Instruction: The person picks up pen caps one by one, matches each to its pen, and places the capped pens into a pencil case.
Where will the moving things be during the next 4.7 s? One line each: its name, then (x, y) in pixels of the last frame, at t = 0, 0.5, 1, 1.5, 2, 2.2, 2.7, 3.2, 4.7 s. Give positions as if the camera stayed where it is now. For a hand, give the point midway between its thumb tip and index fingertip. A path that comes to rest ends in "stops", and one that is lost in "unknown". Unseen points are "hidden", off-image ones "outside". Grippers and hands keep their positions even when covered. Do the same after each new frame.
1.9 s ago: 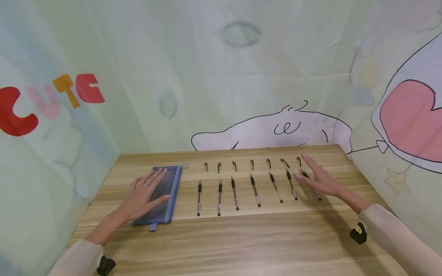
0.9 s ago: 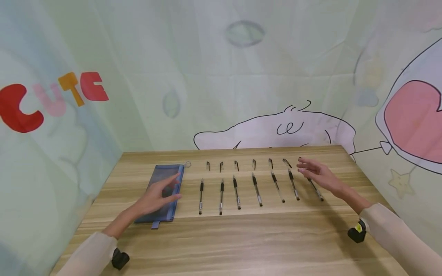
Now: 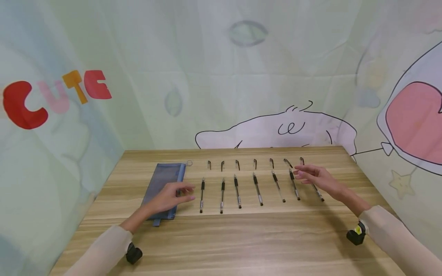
black gel pen: (202, 195) (202, 195) (202, 195) (202, 196) (200, 193) (200, 192) (204, 188) (208, 185) (199, 190)
left hand: (187, 191) (192, 194) (194, 190) (196, 195) (195, 192) (194, 190) (197, 184) (201, 182) (192, 186)
right hand: (288, 169) (285, 172) (284, 174) (282, 174) (280, 173) (280, 173) (270, 171) (254, 166) (206, 161)

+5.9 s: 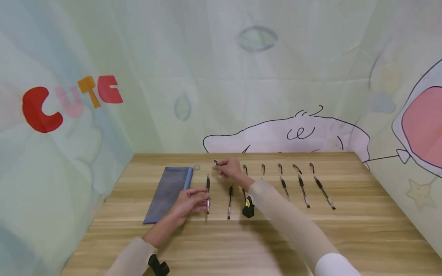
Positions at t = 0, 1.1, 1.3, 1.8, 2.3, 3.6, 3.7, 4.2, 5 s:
black gel pen: (208, 194) (220, 199) (220, 198) (219, 199) (221, 200) (212, 190) (210, 190) (206, 192) (206, 196)
pen cap with black clip: (216, 164) (225, 172) (225, 172) (222, 179) (222, 180) (212, 170) (211, 170) (206, 174) (207, 180)
left hand: (201, 191) (213, 196) (213, 196) (214, 197) (215, 197) (205, 187) (205, 188) (200, 191) (199, 192)
right hand: (207, 166) (216, 171) (215, 173) (213, 179) (213, 179) (218, 176) (222, 177) (235, 178) (245, 176)

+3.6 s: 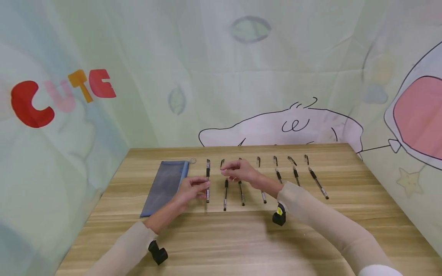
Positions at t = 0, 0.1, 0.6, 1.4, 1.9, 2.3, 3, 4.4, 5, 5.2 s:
black gel pen: (208, 184) (206, 184) (202, 186) (202, 189) stops
black gel pen: (226, 193) (226, 193) (226, 193) (226, 193) (226, 193) (226, 193) (226, 193) (220, 192) (215, 190) (215, 192)
pen cap with black clip: (208, 164) (207, 164) (202, 168) (203, 174) stops
left hand: (202, 181) (201, 182) (197, 185) (196, 187) (196, 187) (195, 183) (212, 184) (214, 187) (208, 185) (208, 187)
right hand: (214, 170) (218, 171) (231, 171) (241, 169) (243, 169) (246, 168) (251, 168) (252, 167) (235, 161) (228, 159)

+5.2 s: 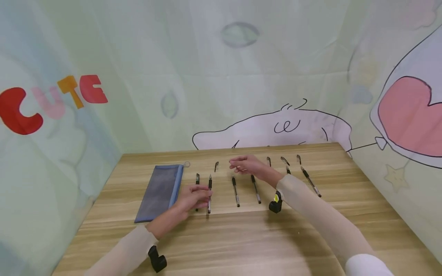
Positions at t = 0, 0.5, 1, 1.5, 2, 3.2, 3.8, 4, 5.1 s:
right hand: (222, 161) (213, 161) (210, 164) (207, 165) (206, 163) (207, 168) stops

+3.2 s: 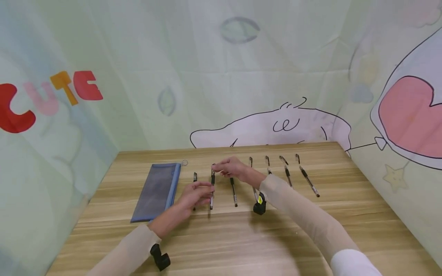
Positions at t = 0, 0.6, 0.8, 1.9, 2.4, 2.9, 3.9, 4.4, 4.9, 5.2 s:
left hand: (206, 186) (205, 186) (206, 186) (205, 182) (204, 184) (205, 184) (204, 187) (203, 185) (216, 182) (223, 186)
right hand: (205, 167) (204, 168) (203, 168) (207, 167) (221, 170) (236, 173) (245, 176) (247, 177) (252, 174) (255, 174)

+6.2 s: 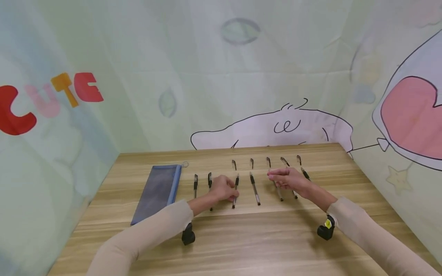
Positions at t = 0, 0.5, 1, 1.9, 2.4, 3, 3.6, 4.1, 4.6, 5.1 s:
black gel pen: (235, 191) (229, 190) (221, 196) (219, 197) (221, 196) (224, 191) (227, 187) stops
left hand: (229, 190) (223, 189) (215, 196) (213, 197) (215, 195) (217, 191) (222, 186) stops
right hand: (261, 174) (261, 172) (251, 169) (228, 159) (223, 163) (221, 162) (223, 160) (225, 160) (220, 164) (220, 166)

